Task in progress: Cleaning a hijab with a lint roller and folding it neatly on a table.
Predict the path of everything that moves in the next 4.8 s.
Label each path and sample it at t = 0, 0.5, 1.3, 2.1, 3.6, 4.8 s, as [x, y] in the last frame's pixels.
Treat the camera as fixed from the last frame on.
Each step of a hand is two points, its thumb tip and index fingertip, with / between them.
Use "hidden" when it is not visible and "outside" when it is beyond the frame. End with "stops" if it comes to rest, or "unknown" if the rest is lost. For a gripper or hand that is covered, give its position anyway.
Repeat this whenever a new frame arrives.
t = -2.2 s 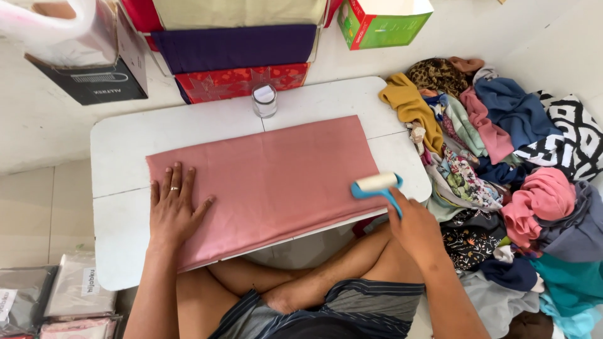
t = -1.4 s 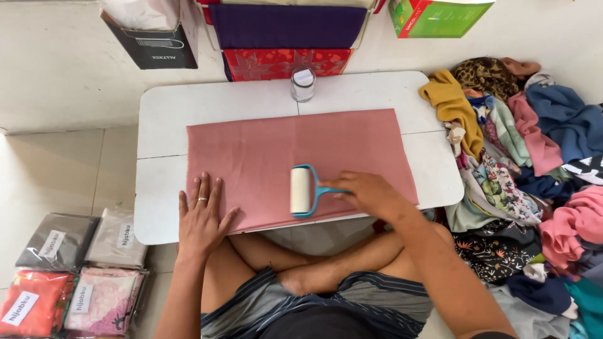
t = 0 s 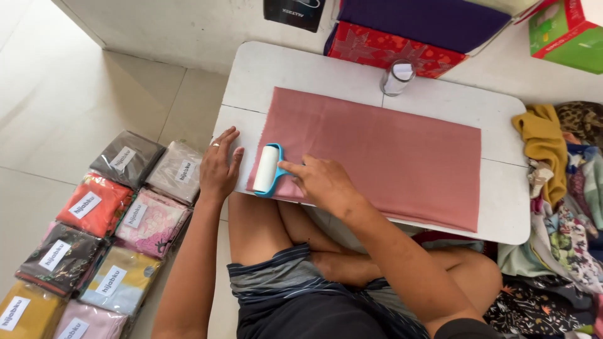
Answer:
blue-handled lint roller: [275, 170] [395, 156] [339, 117] [304, 116] [465, 155] [579, 36]
left hand: [240, 149]/[238, 132] [249, 149]/[242, 134] [251, 152]/[243, 136] [251, 151]/[242, 133] [326, 164]/[313, 129] [313, 164]/[302, 127]
right hand: [294, 181]/[279, 166] [415, 159]/[401, 147] [361, 117]/[348, 106] [333, 120]/[322, 107] [487, 177]/[495, 157] outside

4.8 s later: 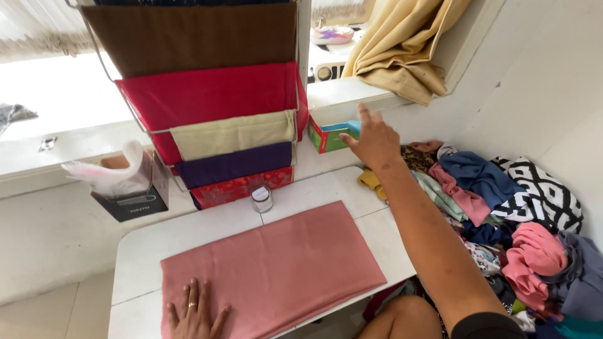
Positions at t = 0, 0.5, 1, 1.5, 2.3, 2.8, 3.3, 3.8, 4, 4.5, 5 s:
dusty pink hijab: [269, 273] [273, 273] [272, 277] [276, 285] [274, 265] [271, 264] [272, 260] [269, 254] [269, 257] [268, 258] [270, 274]
left hand: [228, 307]/[203, 280] outside outside outside [183, 274]/[183, 276] [173, 298]/[169, 299] [171, 280]/[171, 289] [176, 272]/[169, 276] [177, 266]/[167, 256] [221, 283]/[212, 258] [226, 313]/[212, 279]
right hand: [339, 135]/[362, 103] [366, 305]/[358, 275] [377, 295]/[370, 287] [386, 293]/[380, 289] [357, 231]/[355, 229] [350, 232]/[351, 232] [359, 220]/[359, 223] [347, 219]/[351, 216] [337, 219]/[346, 208] [318, 248]/[313, 225] [326, 266]/[321, 235]

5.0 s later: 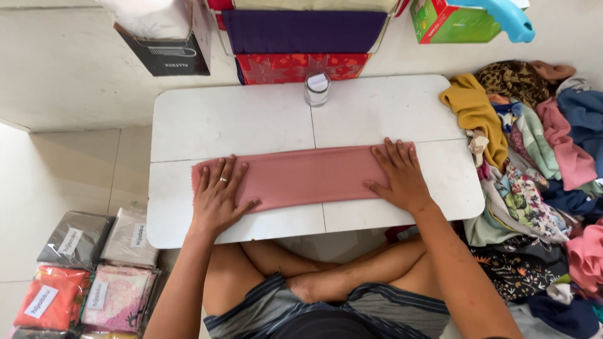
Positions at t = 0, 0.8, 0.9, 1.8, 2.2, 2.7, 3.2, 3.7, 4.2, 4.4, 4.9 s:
blue-handled lint roller: [492, 8] [492, 8] [492, 8] [342, 176] [430, 165] [419, 164] [357, 178] [416, 176] [361, 179] [331, 175] [228, 179]
left hand: [256, 201]/[245, 165] [263, 182]/[264, 156] [279, 185]/[290, 166] [263, 196]/[258, 171] [265, 197]/[260, 171] [265, 197]/[260, 170] [256, 198]/[248, 183] [225, 198]/[222, 179] [212, 195]/[213, 177] [213, 195]/[213, 176] [176, 193]/[181, 180]
right hand: [368, 184]/[373, 149] [416, 100]/[432, 83] [473, 20]/[513, 9] [361, 177]/[346, 164] [456, 166]/[437, 153] [446, 164]/[425, 152] [380, 182]/[367, 168] [441, 180]/[423, 166] [386, 182]/[373, 170] [355, 179]/[352, 172] [251, 175]/[233, 168]

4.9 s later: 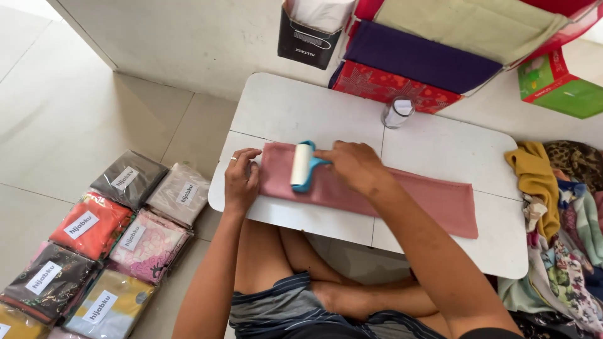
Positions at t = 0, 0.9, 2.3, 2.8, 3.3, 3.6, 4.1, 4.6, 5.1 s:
blue-handled lint roller: [308, 165] [291, 157] [414, 180] [423, 199] [417, 196] [389, 193] [518, 228] [480, 201] [483, 234]
left hand: [251, 163]/[260, 152] [243, 162]/[250, 151] [277, 163]/[285, 152] [284, 152]/[287, 147] [296, 163]/[293, 163] [313, 187]/[316, 167] [315, 188]/[318, 163] [307, 177]/[315, 170] [299, 179]/[304, 167]
right hand: [329, 168]/[313, 156] [314, 164]/[301, 149] [442, 197]/[432, 176] [451, 215]/[436, 194] [440, 211]/[429, 193] [409, 200]/[398, 186] [543, 244]/[528, 222] [484, 217]/[487, 205] [493, 256]/[492, 241]

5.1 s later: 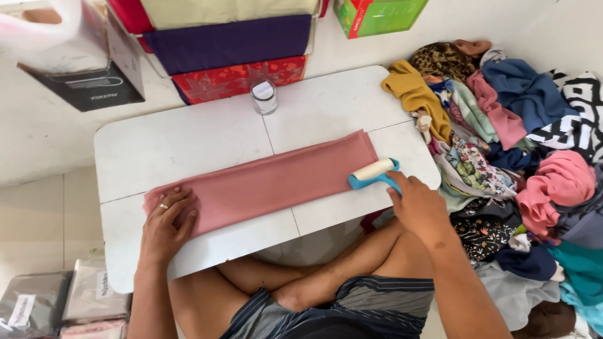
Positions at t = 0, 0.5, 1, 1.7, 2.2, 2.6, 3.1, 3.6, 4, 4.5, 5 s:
blue-handled lint roller: [377, 175] [288, 179] [393, 151] [234, 179] [161, 196] [177, 194] [165, 231] [285, 190] [388, 167] [441, 5] [413, 5]
left hand: [194, 213]/[194, 198] [197, 215]/[193, 198] [187, 212]/[188, 196] [138, 215]/[147, 200] [118, 214]/[118, 200] [116, 213]/[116, 201] [112, 218]/[110, 207] [191, 222]/[188, 215] [202, 210]/[195, 200] [207, 202]/[196, 185] [197, 198]/[191, 183]
right hand: [391, 191]/[388, 175] [309, 176]/[299, 168] [414, 148]/[397, 136] [261, 173]/[243, 165] [184, 186]/[166, 184] [209, 187]/[190, 179] [188, 228]/[170, 218] [308, 185]/[291, 175] [412, 167]/[397, 155] [448, 54]/[466, 11] outside

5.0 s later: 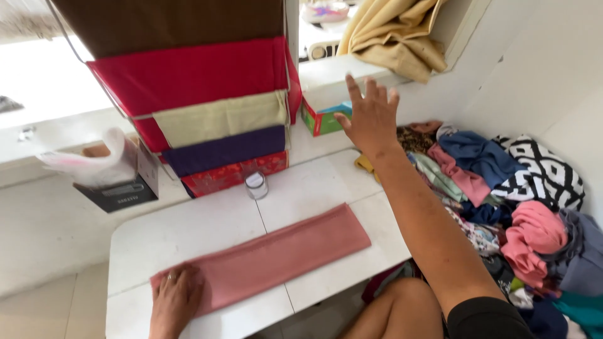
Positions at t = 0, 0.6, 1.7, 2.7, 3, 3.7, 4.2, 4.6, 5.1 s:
dusty pink hijab: [267, 260] [269, 263] [269, 273] [266, 262] stops
blue-handled lint roller: [337, 111] [337, 111] [337, 111] hidden hidden [375, 144] [291, 245] [321, 237] [327, 231]
left hand: [198, 284]/[194, 269] [179, 278]/[185, 265] outside/[193, 338] [209, 292]/[204, 267] [209, 286]/[209, 266] [212, 300]/[197, 277] [211, 301]/[197, 279] [212, 300]/[198, 279] [200, 299]/[192, 280]
right hand: [336, 114]/[349, 75] [341, 224]/[339, 216] [367, 259]/[361, 249] [325, 248]/[317, 226] [345, 144]/[366, 117] [351, 153]/[359, 128] [318, 237]/[304, 230] [348, 228]/[331, 221] [349, 220]/[334, 215]

